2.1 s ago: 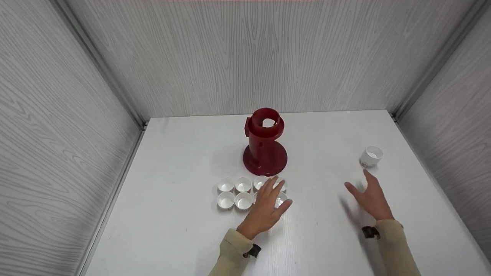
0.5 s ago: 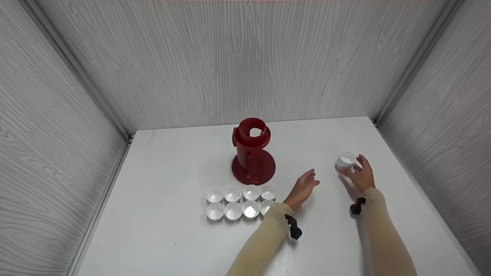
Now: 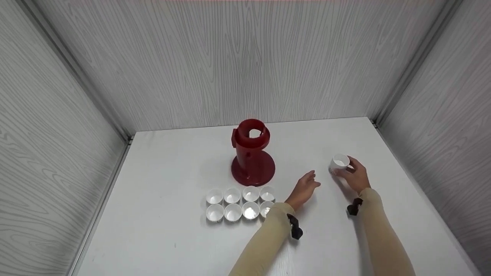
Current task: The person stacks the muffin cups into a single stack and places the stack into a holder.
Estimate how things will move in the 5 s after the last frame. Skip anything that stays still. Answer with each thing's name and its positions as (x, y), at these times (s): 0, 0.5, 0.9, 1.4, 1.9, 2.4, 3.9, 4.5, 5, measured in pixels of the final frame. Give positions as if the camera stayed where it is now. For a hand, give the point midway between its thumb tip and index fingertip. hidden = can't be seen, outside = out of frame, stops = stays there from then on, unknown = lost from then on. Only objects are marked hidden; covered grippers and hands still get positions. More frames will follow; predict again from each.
white muffin cup: (339, 163) (325, 168) (321, 170) (319, 173) (318, 181) (313, 188) (298, 195) stops
left hand: (313, 171) (314, 172) (315, 170) (312, 173) (311, 181) (306, 191) (290, 215) (261, 230) (199, 208)
right hand: (336, 159) (323, 164) (320, 166) (317, 171) (317, 179) (312, 186) (295, 192) stops

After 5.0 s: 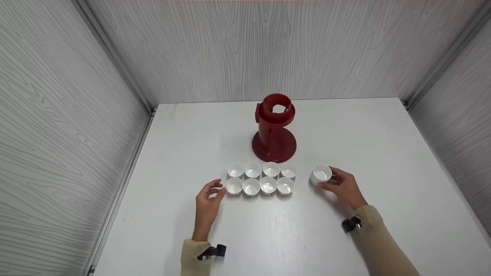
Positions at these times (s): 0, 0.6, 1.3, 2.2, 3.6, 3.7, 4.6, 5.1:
white muffin cup: (234, 186) (234, 186) (234, 186) (230, 187) (281, 161) (285, 162) (312, 165) (318, 171)
left hand: (221, 180) (223, 182) (231, 182) (228, 183) (279, 158) (283, 158) (310, 162) (317, 167)

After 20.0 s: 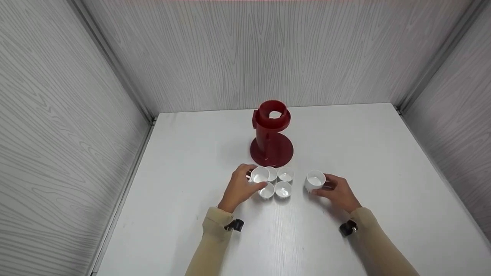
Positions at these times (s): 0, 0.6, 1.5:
white muffin cup: (259, 176) (278, 166) (311, 169)
left hand: (259, 171) (278, 162) (310, 165)

